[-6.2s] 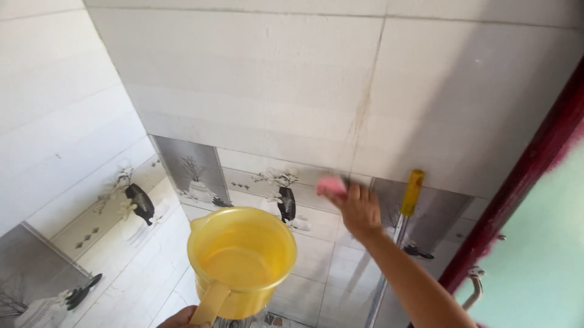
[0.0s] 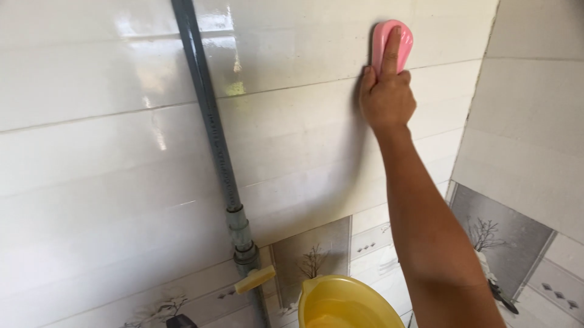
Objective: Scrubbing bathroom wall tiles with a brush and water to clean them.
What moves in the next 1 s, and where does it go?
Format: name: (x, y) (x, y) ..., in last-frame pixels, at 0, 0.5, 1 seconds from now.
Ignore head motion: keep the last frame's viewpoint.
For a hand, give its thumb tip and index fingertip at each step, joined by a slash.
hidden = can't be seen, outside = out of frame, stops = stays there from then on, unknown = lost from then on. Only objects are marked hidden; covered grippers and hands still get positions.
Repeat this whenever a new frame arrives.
pink scrub brush: (391, 47) (369, 47) (437, 317)
right hand: (367, 67)/(395, 32) (350, 69)/(376, 35) (440, 310)/(440, 305)

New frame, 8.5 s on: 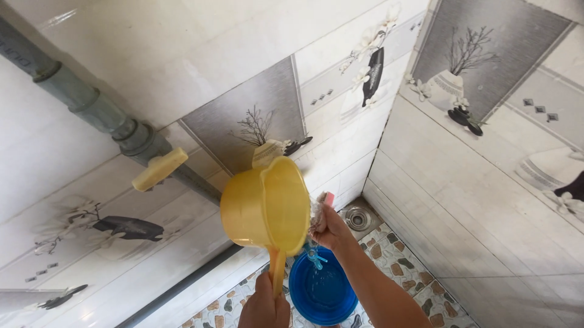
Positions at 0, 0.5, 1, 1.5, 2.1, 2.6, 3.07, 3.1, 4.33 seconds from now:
yellow plastic water dipper: hidden (303, 236) (373, 288) (369, 298) (343, 299) (333, 296) stops
pink scrub brush: (322, 209) (369, 133) (449, 247) (501, 321) outside outside outside outside outside
blue plastic basin: (323, 284) (323, 284) (323, 284) (323, 284) (323, 284) (323, 284) (310, 295) (309, 297) outside
right hand: (322, 200)/(313, 206) (361, 131)/(365, 135) (441, 243)/(442, 247) (493, 317)/(490, 322) outside outside outside outside outside

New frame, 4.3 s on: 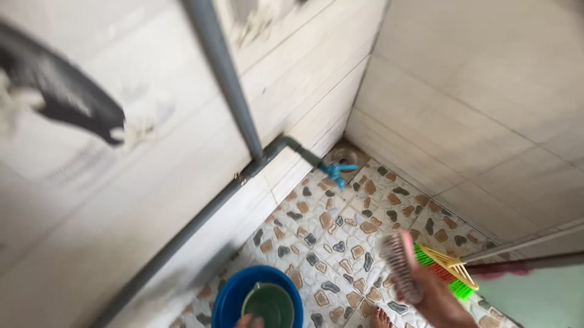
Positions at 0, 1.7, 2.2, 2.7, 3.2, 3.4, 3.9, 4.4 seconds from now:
pink scrub brush: (401, 265) outside outside outside outside outside outside outside
left hand: (278, 307)/(275, 297) outside outside outside outside outside outside outside

